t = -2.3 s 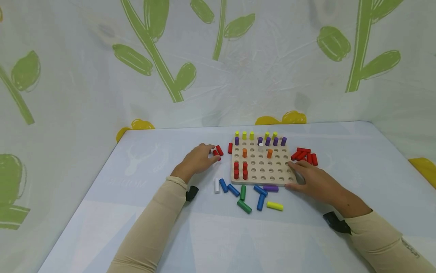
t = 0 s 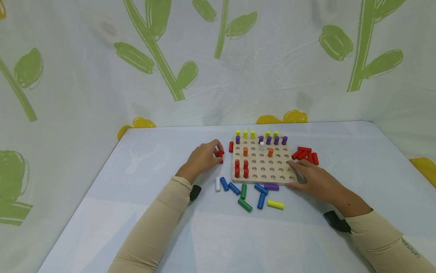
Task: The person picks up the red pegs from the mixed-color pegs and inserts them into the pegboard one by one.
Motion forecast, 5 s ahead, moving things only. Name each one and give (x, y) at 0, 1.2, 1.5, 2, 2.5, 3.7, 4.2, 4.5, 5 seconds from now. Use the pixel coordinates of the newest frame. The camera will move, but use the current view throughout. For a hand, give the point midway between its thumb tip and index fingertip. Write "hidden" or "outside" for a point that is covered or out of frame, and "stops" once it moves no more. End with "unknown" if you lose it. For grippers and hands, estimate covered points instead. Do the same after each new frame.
red peg: (221, 154) (237, 149) (245, 153) (251, 159) (254, 162) (253, 164) stops
left hand: (221, 156) (239, 151) (247, 155) (253, 160) (256, 163) (256, 166) (257, 167) (256, 163) (226, 144)

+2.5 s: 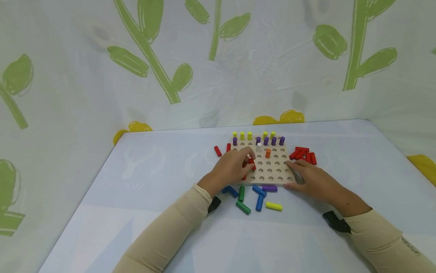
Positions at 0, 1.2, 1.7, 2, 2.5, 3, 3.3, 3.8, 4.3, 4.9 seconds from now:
red peg: (218, 151) (218, 151) (218, 151) (218, 151) (218, 151) (218, 151) (216, 149) (217, 149) (217, 149) (226, 141)
left hand: (253, 164) (253, 167) (254, 169) (254, 164) (223, 146) (217, 150) (217, 151) (218, 153) (218, 152) (229, 144)

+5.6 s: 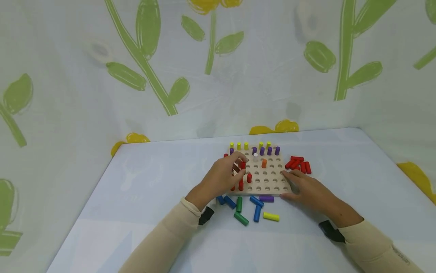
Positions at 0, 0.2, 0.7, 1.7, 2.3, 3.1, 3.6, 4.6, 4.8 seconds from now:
red peg: (243, 165) (245, 172) (248, 180) (248, 182) stops
left hand: (245, 168) (247, 175) (250, 183) (251, 186) (251, 187) (236, 166) (227, 157) stops

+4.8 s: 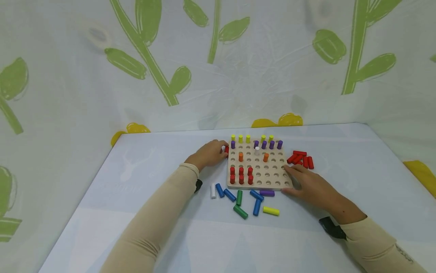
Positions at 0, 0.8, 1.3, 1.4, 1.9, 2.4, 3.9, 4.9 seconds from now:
red peg: (226, 152) (225, 151) (225, 148) (226, 147) (248, 151) (259, 164) (258, 169) (259, 172)
left hand: (227, 151) (226, 153) (226, 150) (229, 148) (251, 154) (261, 165) (261, 171) (239, 174)

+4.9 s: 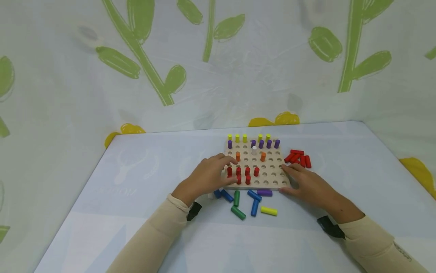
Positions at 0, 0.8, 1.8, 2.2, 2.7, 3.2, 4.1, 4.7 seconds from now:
red peg: (297, 152) (297, 152) (295, 152) (295, 151) (296, 149) (297, 145) (286, 154) (278, 157)
right hand: (280, 180) (296, 161) (293, 153) (293, 153) (293, 154) (293, 148) (280, 155) (273, 159)

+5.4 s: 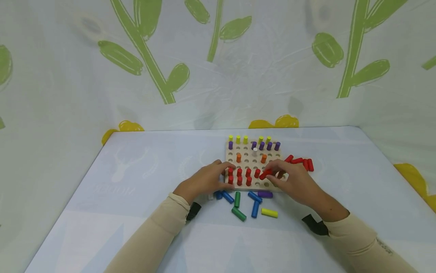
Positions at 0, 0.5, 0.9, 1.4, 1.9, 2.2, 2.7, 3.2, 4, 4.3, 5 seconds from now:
red peg: (266, 174) (261, 179) (261, 180) stops
right hand: (265, 176) (261, 182) (260, 184) (259, 184) (257, 185) (258, 182) (278, 167) (293, 164) (297, 173) (296, 174) (294, 171)

